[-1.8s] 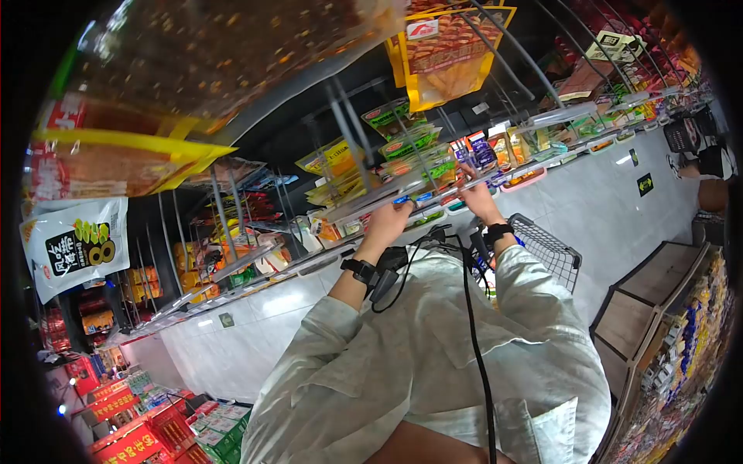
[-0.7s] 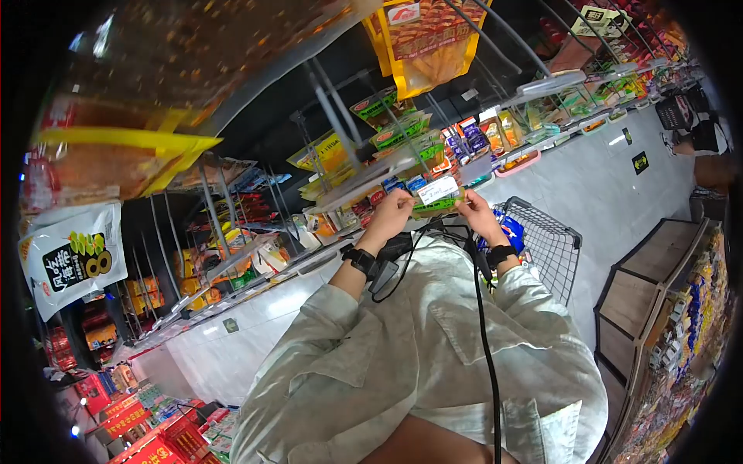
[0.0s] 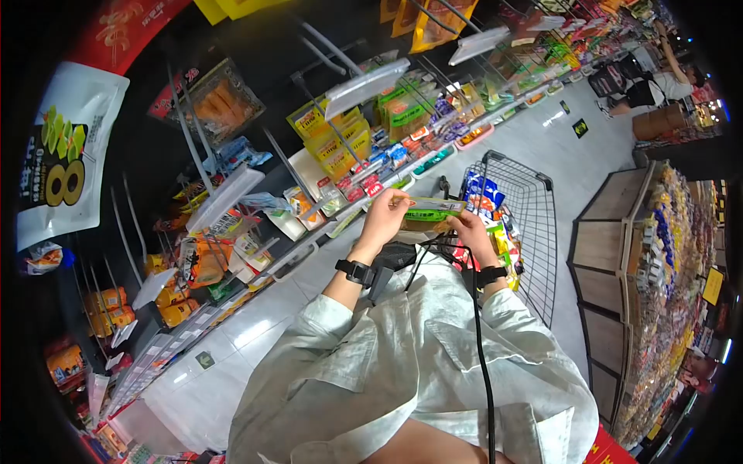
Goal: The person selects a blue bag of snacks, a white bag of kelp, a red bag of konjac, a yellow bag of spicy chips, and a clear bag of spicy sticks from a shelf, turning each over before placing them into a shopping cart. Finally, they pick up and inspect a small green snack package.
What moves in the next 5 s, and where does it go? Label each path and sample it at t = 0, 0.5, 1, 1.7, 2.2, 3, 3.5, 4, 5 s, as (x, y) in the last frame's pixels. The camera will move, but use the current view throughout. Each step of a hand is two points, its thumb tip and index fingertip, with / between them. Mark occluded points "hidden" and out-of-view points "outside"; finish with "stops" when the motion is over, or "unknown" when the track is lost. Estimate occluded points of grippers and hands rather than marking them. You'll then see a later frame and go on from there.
green snack packet: (433, 212) (471, 231) (498, 249) (502, 211) stops
green snack packet: (409, 114) (409, 114) (409, 114) (409, 114) (409, 114) (405, 119) (410, 137) (423, 156) (499, 236)
left hand: (408, 201)/(408, 199) (468, 225)/(468, 224) (503, 247)/(504, 245) (422, 213)/(425, 209) (412, 157)/(409, 144) (400, 121)/(396, 114) (407, 121)/(399, 111) (420, 140)/(407, 125) (505, 243)/(510, 228)
right hand: (450, 219)/(446, 216) (499, 247)/(496, 240) (547, 267)/(552, 262) (492, 231)/(491, 227) (457, 174)/(454, 170) (434, 116)/(429, 105) (435, 122)/(433, 123) (449, 149)/(445, 148) (529, 242)/(535, 236)

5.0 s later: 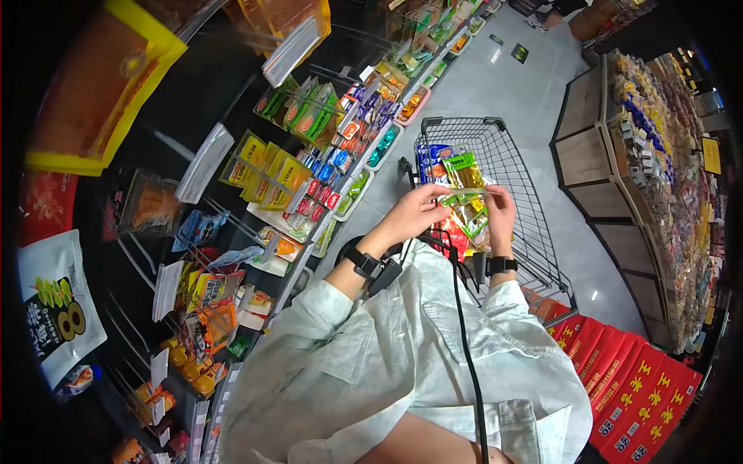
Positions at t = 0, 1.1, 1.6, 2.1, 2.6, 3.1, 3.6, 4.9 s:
green snack packet: (467, 195) (475, 169) (475, 169) (475, 169) (475, 169) (475, 169) (475, 169) hidden
green snack packet: (318, 117) (318, 117) (318, 117) (321, 129) (333, 148) (366, 168) (411, 198) (472, 167)
left hand: (447, 210)/(449, 192) (355, 186)/(344, 176) (325, 133)/(303, 130) (315, 136)/(296, 143) (319, 139)/(300, 141) (342, 154)/(342, 158) (381, 199)/(382, 200) (370, 193)/(366, 184)
right hand: (485, 194)/(490, 185) (417, 182)/(415, 178) (366, 120)/(362, 113) (340, 110)/(333, 94) (360, 122)/(357, 123) (376, 143)/(369, 142) (424, 196)/(423, 193) (444, 185)/(443, 182)

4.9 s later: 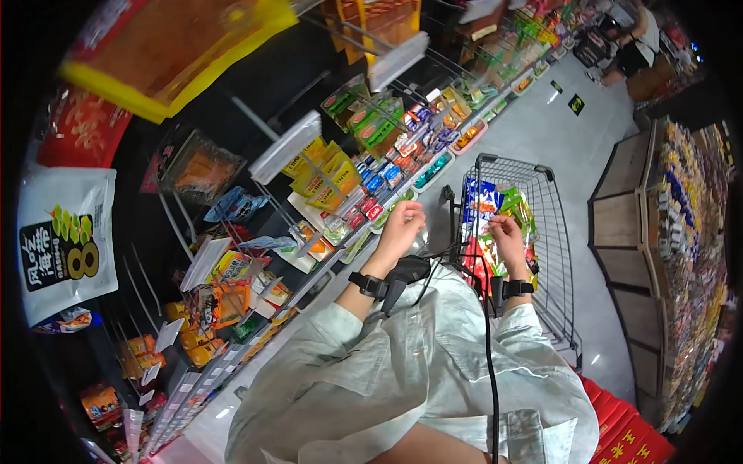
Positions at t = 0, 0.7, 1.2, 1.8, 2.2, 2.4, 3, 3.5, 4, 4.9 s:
green snack packet: (380, 125) (380, 125) (380, 130) (412, 152) (426, 176) (431, 205) (495, 226) (517, 248) (512, 218) hidden
left hand: (424, 216)/(421, 207) (388, 151)/(364, 144) (374, 147)/(355, 144) (396, 148)/(395, 149) (411, 185)/(409, 181) (414, 208)/(413, 208) (468, 226)/(471, 222) (460, 244)/(461, 242) (370, 212)/(368, 208) (377, 144)/(366, 135)
right hand: (491, 224)/(490, 221) (429, 145)/(426, 143) (407, 124)/(399, 114) (426, 143)/(425, 146) (435, 167)/(433, 169) (447, 196)/(445, 199) (506, 233)/(505, 227) (525, 254)/(529, 249) (475, 211)/(473, 208) (397, 115)/(396, 109)

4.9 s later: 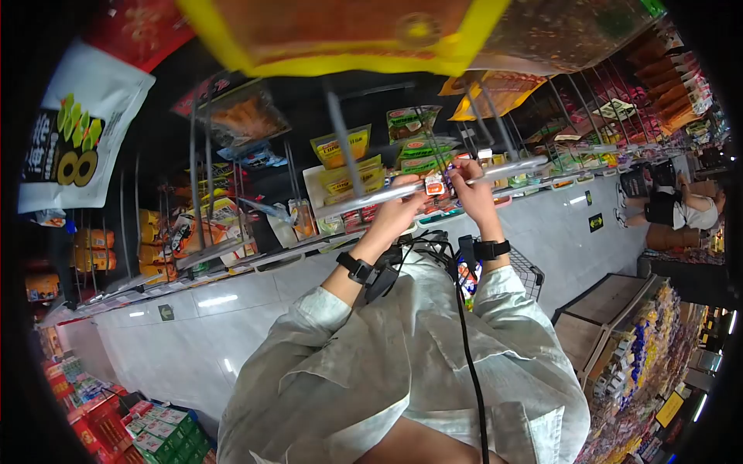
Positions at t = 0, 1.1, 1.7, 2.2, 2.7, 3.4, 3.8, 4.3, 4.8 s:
green snack packet: (427, 165) (442, 195) (456, 205) (469, 250) (460, 297) (496, 304) (493, 301) hidden hidden
left hand: (423, 195)/(418, 178) (448, 185)/(447, 194) (439, 202)/(440, 220) (454, 245)/(448, 259) (459, 279)/(453, 284) (462, 292)/(463, 291) (393, 253)/(397, 253) (337, 226)/(340, 218) (343, 195)/(332, 185)
right hand: (454, 173)/(456, 166) (461, 171)/(464, 181) (479, 203)/(486, 194) (474, 262)/(487, 239) (471, 304)/(473, 300) (491, 315)/(494, 312) (466, 282)/(467, 278) (409, 234)/(409, 230) (362, 185)/(366, 178)

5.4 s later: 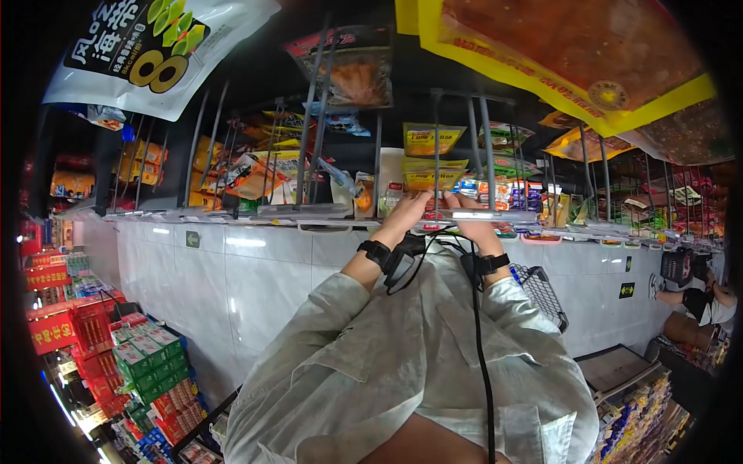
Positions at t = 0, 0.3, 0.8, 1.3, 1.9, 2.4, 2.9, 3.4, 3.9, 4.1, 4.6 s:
yellow snack packet: (434, 197) (444, 210) (443, 236) (451, 278) (482, 311) (497, 311) (519, 310) stops
left hand: (429, 189)/(430, 193) (423, 198)/(428, 204) (411, 217)/(423, 232) (441, 266)/(440, 275) (484, 370)/(495, 355) (469, 352)/(477, 348) (395, 298)/(401, 298) (329, 255)/(335, 253) (282, 230)/(288, 226) (270, 233)/(273, 229) (242, 211)/(247, 207)
right hand: (449, 194)/(449, 202) (455, 203)/(453, 213) (448, 230)/(444, 238) (453, 292)/(454, 288) (502, 365)/(508, 362) (490, 357)/(492, 354) (438, 326)/(440, 323) (375, 272)/(375, 266) (310, 239)/(308, 229) (304, 238)/(302, 229) (268, 241)/(268, 234)

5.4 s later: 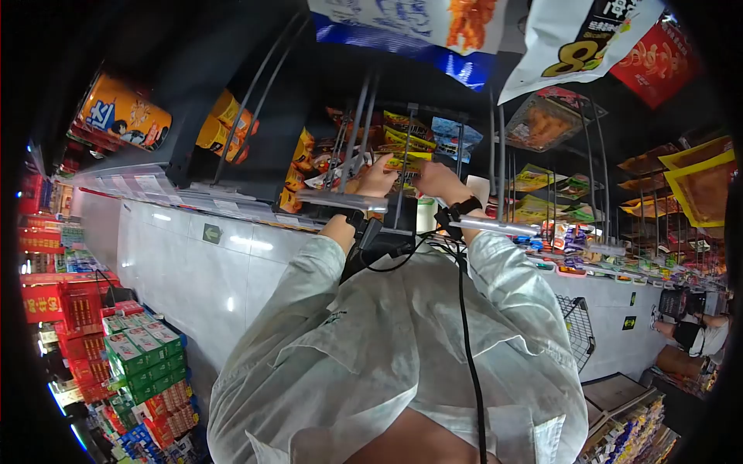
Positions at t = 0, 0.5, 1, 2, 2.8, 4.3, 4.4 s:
yellow and red snack packet: (406, 169) (403, 169) (399, 187) (409, 240) (501, 357) hidden hidden
left hand: (396, 175)/(389, 155) (396, 175)/(393, 160) (388, 180)/(388, 175) (372, 226)/(388, 248) (500, 367)/(499, 362) (353, 238)/(361, 237) (330, 229)/(337, 226)
right hand: (413, 183)/(419, 168) (413, 185)/(420, 166) (411, 192)/(417, 191) (417, 240)/(416, 258) (508, 381)/(508, 374) (398, 257)/(398, 250) (373, 239)/(373, 232)

